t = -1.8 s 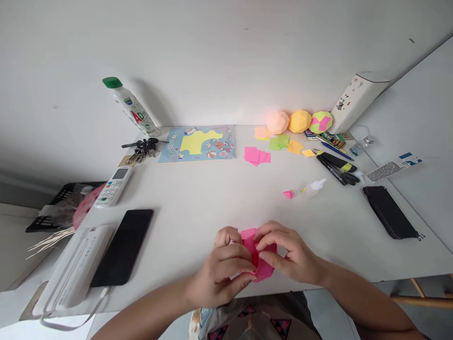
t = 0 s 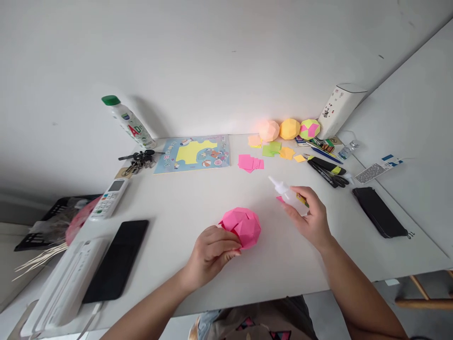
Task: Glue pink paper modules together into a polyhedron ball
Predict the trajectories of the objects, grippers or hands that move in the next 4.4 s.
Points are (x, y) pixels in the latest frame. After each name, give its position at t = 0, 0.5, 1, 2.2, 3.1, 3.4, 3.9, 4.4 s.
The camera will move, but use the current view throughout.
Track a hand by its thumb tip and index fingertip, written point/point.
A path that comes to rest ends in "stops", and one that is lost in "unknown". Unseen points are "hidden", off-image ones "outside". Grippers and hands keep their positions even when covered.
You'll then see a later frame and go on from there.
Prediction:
pink paper polyhedron ball: (241, 229) (248, 234) (250, 238) (250, 242) (252, 245) (254, 246) stops
translucent white glue bottle: (291, 196) (282, 226) (265, 253) (263, 255) (268, 261) (274, 268) (282, 280) (277, 274)
left hand: (240, 251)/(243, 249) (241, 250)/(244, 254) (242, 246)/(243, 252) (241, 243)/(243, 253) (243, 244)/(244, 253) (244, 244)/(243, 252) (246, 245)/(244, 249) (246, 241)/(245, 246)
right hand: (286, 204)/(292, 190) (292, 236)/(294, 216) (275, 255)/(278, 242) (275, 255)/(276, 244) (273, 256)/(275, 247) (269, 256)/(273, 248) stops

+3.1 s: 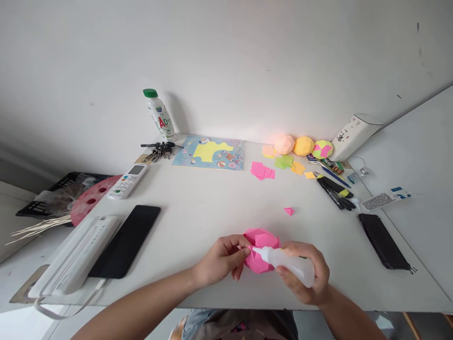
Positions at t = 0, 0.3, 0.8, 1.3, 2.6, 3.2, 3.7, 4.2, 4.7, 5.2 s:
pink paper polyhedron ball: (260, 250) (262, 251) (263, 253) (264, 251) (263, 248) (265, 248) (263, 250) (258, 250) (256, 240) (254, 241)
translucent white glue bottle: (288, 263) (289, 264) (293, 266) (290, 263) (287, 260) (296, 238) (305, 205) (308, 207) (316, 197) (316, 197)
right hand: (282, 264)/(288, 254) (279, 262)/(285, 255) (282, 262)/(289, 256) (280, 260)/(287, 255) (279, 259)/(284, 250) (298, 236)/(297, 230) (299, 207)/(300, 203) (296, 204)/(305, 201) (308, 206)/(320, 199) (253, 245)/(243, 227)

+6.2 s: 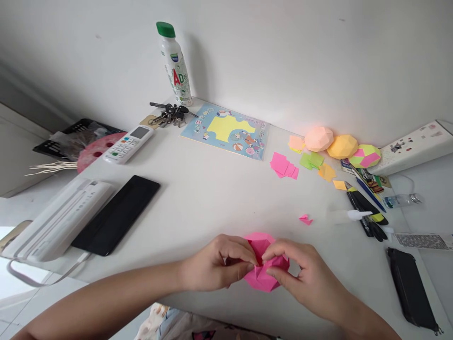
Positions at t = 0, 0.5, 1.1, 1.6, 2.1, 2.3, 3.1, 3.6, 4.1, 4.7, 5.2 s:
left hand: (254, 267)/(262, 277) (255, 273)/(261, 279) (257, 275)/(264, 280) (257, 275)/(263, 281) (256, 274)/(259, 283) (255, 275)/(259, 284) (257, 280)/(260, 289) (255, 281)/(259, 291) (254, 283)/(259, 293) stops
right hand: (272, 266)/(263, 265) (272, 267)/(263, 269) (272, 268)/(263, 270) (275, 270)/(258, 266) (272, 270)/(268, 282) (274, 270)/(265, 277) (280, 270)/(268, 282) (276, 271)/(269, 287) (277, 273)/(273, 289) (280, 275)/(272, 291) (280, 277)/(276, 300)

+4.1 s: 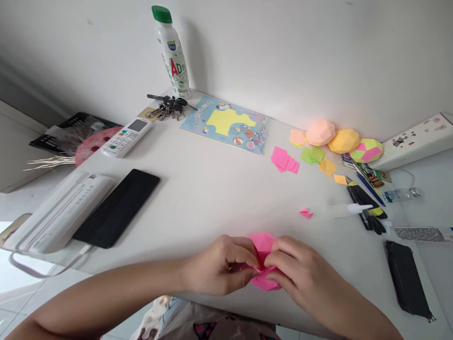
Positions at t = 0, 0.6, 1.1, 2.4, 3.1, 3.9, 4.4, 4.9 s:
left hand: (256, 274)/(261, 283) (255, 273)/(260, 283) (255, 274)/(261, 285) (255, 270)/(259, 280) (250, 270)/(253, 279) (262, 257)/(250, 267) (263, 260)/(247, 267) (265, 261)/(249, 268)
right hand: (278, 264)/(274, 280) (281, 267)/(273, 281) (281, 268)/(277, 290) (283, 270)/(278, 293) (276, 269)/(274, 291) (274, 257)/(270, 237) (265, 253)/(262, 246) (264, 253)/(261, 248)

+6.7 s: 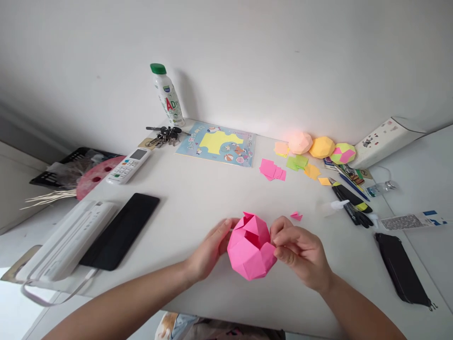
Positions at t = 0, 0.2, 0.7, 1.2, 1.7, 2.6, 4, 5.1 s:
pink paper polyhedron ball: (251, 247) (253, 243) (252, 238) (257, 246) (264, 254) (259, 257) (252, 248) (253, 251)
translucent white glue bottle: (331, 208) (331, 208) (331, 208) (331, 208) (331, 208) (331, 208) (297, 237) (282, 244)
left hand: (233, 218)/(247, 231) (235, 222)/(265, 242) (239, 238)/(252, 229) (250, 261)/(243, 228) (240, 245)/(239, 244) (241, 259)/(247, 262) (249, 252)/(252, 258) (250, 258)/(253, 261)
right hand: (277, 250)/(274, 249) (274, 249)/(269, 247) (266, 254)/(260, 248) (263, 253)/(260, 242) (264, 255)/(261, 253) (306, 225)/(303, 227) (286, 241)/(294, 225) (269, 247)/(277, 234)

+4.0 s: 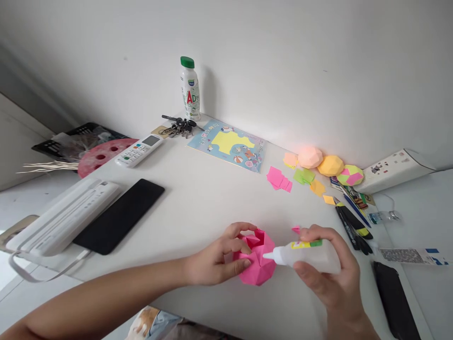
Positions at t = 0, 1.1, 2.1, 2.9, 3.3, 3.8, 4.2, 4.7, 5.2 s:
translucent white glue bottle: (308, 256) (292, 261) (291, 265) (291, 268) (291, 270) (293, 267) (292, 262) (346, 206) (346, 224)
left hand: (251, 261)/(253, 268) (252, 268)/(253, 272) (254, 272)/(253, 273) (253, 273)/(251, 275) (254, 274)/(253, 275) (254, 272)/(254, 273) (254, 271)/(253, 273) (251, 261)/(247, 265) (250, 269)/(247, 271)
right hand: (297, 259)/(304, 242) (277, 261)/(286, 248) (276, 263)/(285, 252) (274, 262)/(284, 255) (274, 264)/(283, 257) (275, 262)/(284, 256) (274, 261)/(285, 253) (357, 214)/(342, 217) (336, 223)/(346, 218)

